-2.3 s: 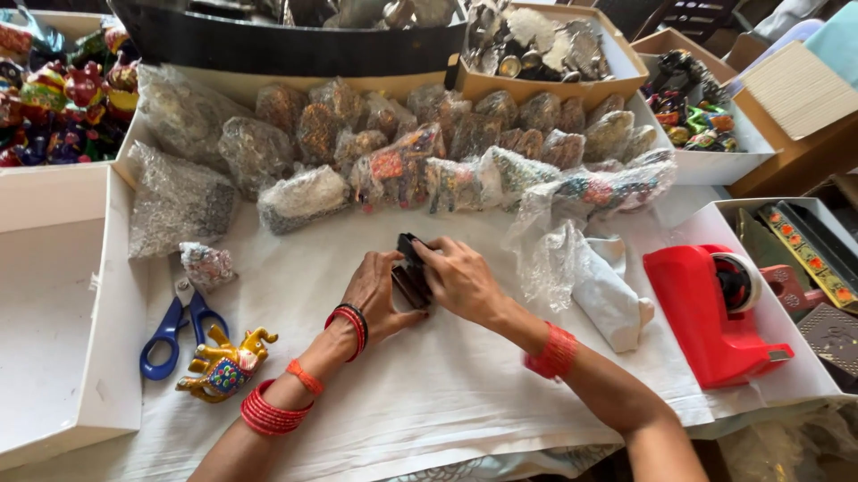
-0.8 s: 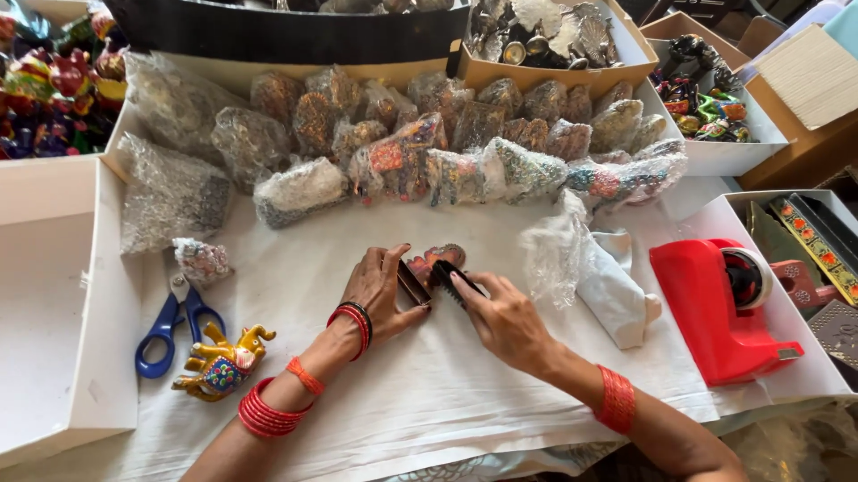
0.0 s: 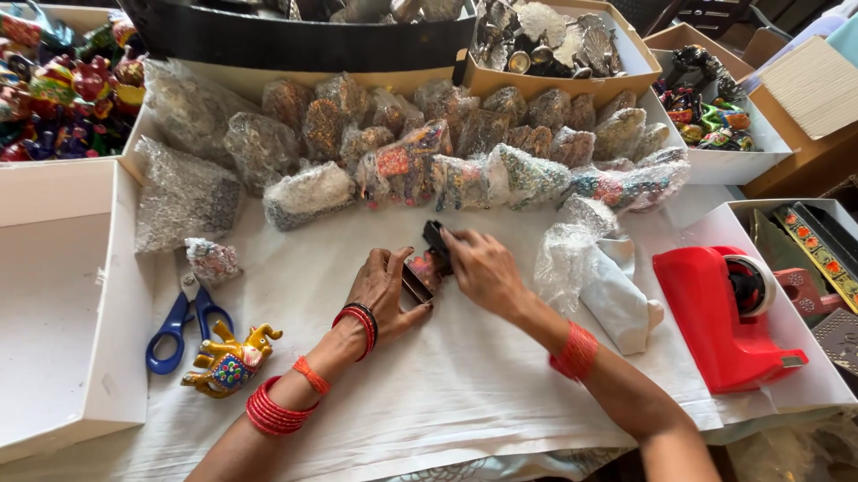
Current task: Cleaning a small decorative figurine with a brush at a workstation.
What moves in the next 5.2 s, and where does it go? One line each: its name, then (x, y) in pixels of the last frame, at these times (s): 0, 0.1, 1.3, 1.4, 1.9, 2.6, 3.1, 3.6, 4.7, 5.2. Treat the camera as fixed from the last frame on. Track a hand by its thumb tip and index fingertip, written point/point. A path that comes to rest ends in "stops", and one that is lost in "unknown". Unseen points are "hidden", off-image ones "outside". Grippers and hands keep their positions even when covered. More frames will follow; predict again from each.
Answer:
black cleaning brush: (438, 244) (431, 229) (428, 230) (428, 232) (423, 229) (428, 228) (442, 240) (456, 277) (455, 231) (452, 247)
left hand: (425, 309)/(407, 247) (424, 307)/(405, 247) (424, 307)/(403, 244) (423, 307)/(402, 244) (424, 307)/(404, 247) (424, 308)/(403, 248) (427, 311)/(411, 251) (425, 312)/(409, 252) (422, 299)/(409, 265) (420, 291)/(400, 249)
right hand: (452, 257)/(445, 231) (443, 241)/(436, 218) (442, 241)/(431, 221) (443, 249)/(432, 227) (440, 241)/(426, 223) (444, 240)/(433, 217) (459, 259)/(447, 233) (473, 296)/(458, 266) (470, 247)/(464, 220) (466, 263)/(457, 231)

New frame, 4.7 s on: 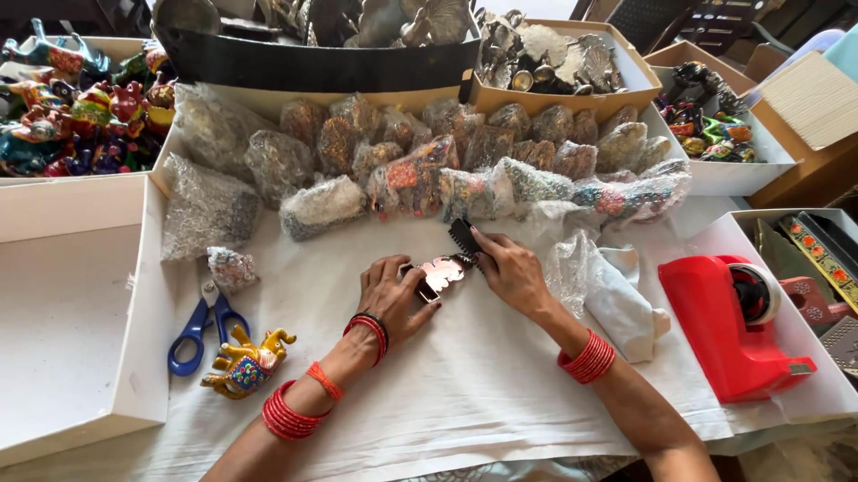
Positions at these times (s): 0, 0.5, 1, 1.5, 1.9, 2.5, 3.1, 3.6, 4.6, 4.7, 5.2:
small copper figurine: (437, 276) (436, 273) (443, 266) (436, 268) (433, 264) (432, 276) (437, 273) (419, 280) (425, 259) (426, 263) (432, 258)
black cleaning brush: (465, 240) (462, 255) (413, 275) (415, 280) (415, 276) (427, 272) (421, 268) (420, 273) (412, 279) (414, 283) (484, 254)
left hand: (432, 305)/(420, 272) (430, 297)/(412, 255) (428, 309)/(394, 230) (431, 307)/(394, 232) (426, 305)/(399, 235) (423, 304)/(399, 235) (422, 305)/(399, 238) (432, 314)/(402, 238) (429, 305)/(397, 236) (429, 306)/(400, 239) (421, 278)/(416, 258)
right hand: (479, 256)/(474, 230) (475, 271)/(466, 240) (428, 293)/(417, 261) (441, 310)/(427, 281) (455, 293)/(425, 275) (464, 263)/(432, 263) (459, 255)/(427, 257) (437, 284)/(428, 262) (440, 293)/(418, 278) (457, 289)/(427, 280) (494, 268)/(486, 241)

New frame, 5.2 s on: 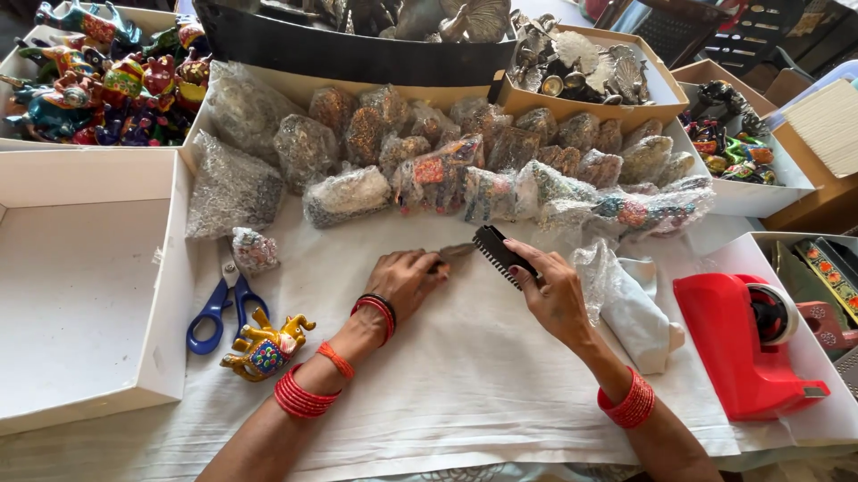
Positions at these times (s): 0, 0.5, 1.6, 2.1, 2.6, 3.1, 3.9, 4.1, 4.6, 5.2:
small copper figurine: (449, 256) (434, 263) (447, 281) (462, 278) (457, 281) (459, 279) (456, 281) (438, 287) (432, 286) (427, 285)
black cleaning brush: (503, 256) (478, 275) (450, 267) (457, 295) (469, 290) (460, 290) (453, 282) (435, 251) (437, 259) (429, 261)
left hand: (437, 275)/(433, 255) (429, 270)/(403, 242) (445, 312)/(431, 259) (444, 310)/(427, 262) (446, 313)/(426, 257) (446, 312)/(426, 254) (445, 313)/(425, 256) (445, 312)/(425, 257) (442, 313)/(422, 259) (436, 313)/(415, 255)
right hand: (512, 270)/(506, 243) (489, 290)/(485, 261) (461, 296)/(458, 263) (469, 321)/(464, 285) (473, 314)/(466, 282) (469, 309)/(461, 283) (464, 304)/(455, 282) (444, 272)/(437, 253) (445, 284)/(436, 266) (442, 286)/(429, 266)

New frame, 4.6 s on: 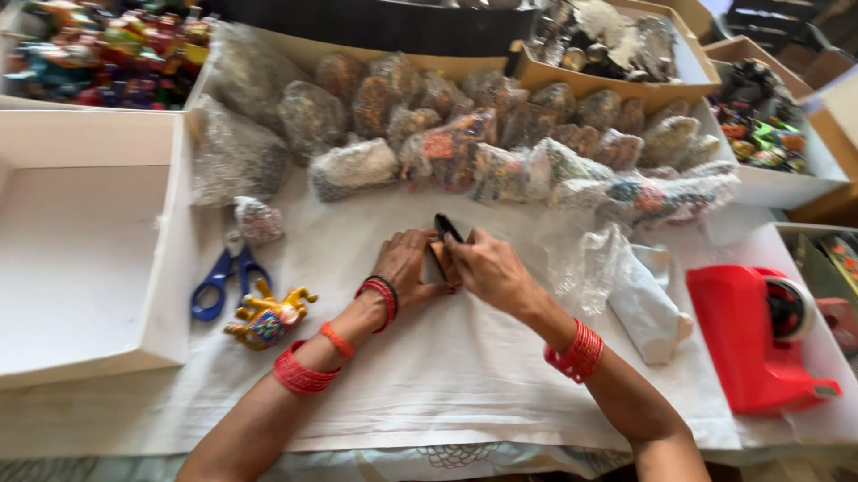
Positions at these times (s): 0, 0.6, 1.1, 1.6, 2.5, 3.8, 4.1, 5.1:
small copper figurine: (444, 261) (438, 259) (464, 256) (468, 269) (449, 255) (456, 255) (466, 253) (463, 255)
black cleaning brush: (449, 233) (441, 235) (471, 258) (476, 257) (449, 223) (457, 212) (495, 249) (464, 216)
right hand: (457, 259)/(448, 241) (454, 261)/(442, 241) (483, 282)/(468, 256) (484, 279)/(471, 255) (457, 242)/(451, 224) (464, 228)/(458, 208) (500, 271)/(487, 245) (473, 232)/(466, 213)

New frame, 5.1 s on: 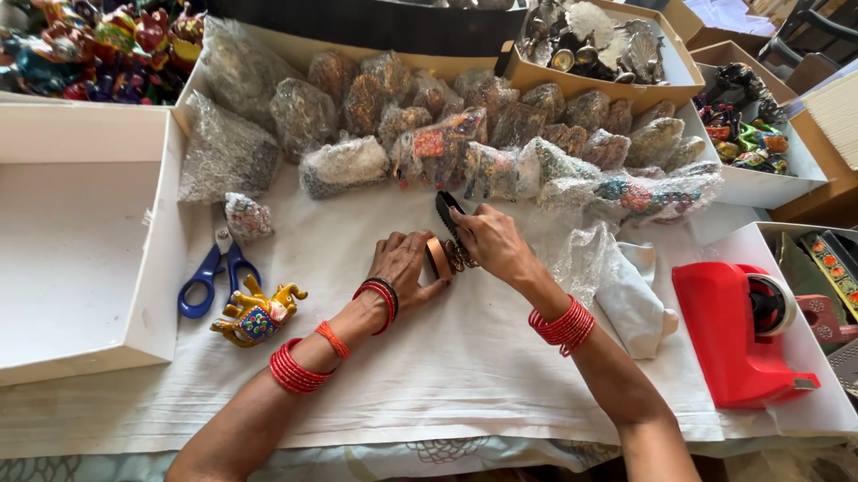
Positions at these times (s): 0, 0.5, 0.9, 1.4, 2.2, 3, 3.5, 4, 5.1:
black cleaning brush: (452, 217) (455, 237) (478, 265) (447, 223) (453, 247) (467, 268) (448, 224) (455, 208) (483, 263)
right hand: (460, 233)/(453, 214) (464, 250)/(450, 228) (486, 291)/(471, 266) (458, 242)/(447, 221) (462, 273)/(448, 248) (477, 288)/(455, 256) (461, 243)/(440, 214) (465, 224)/(460, 206) (497, 288)/(485, 266)

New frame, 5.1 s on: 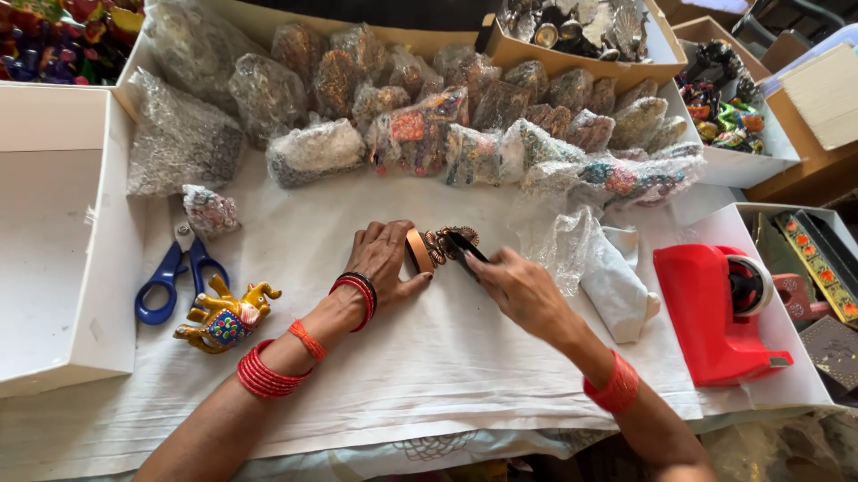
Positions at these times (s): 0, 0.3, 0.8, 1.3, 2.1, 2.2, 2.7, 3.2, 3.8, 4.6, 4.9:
black cleaning brush: (465, 253) (425, 204) (457, 229) (491, 247) (480, 245) (448, 230) (488, 249) (466, 237) (449, 232) (468, 258) (433, 221)
right hand: (480, 279)/(467, 256) (441, 221)/(430, 203) (472, 249)/(455, 225) (508, 261)/(489, 236) (501, 261)/(480, 242) (474, 244)/(451, 228) (513, 261)/(489, 245) (497, 249)/(465, 234) (475, 248)/(452, 230) (485, 281)/(467, 257) (449, 241)/(434, 221)

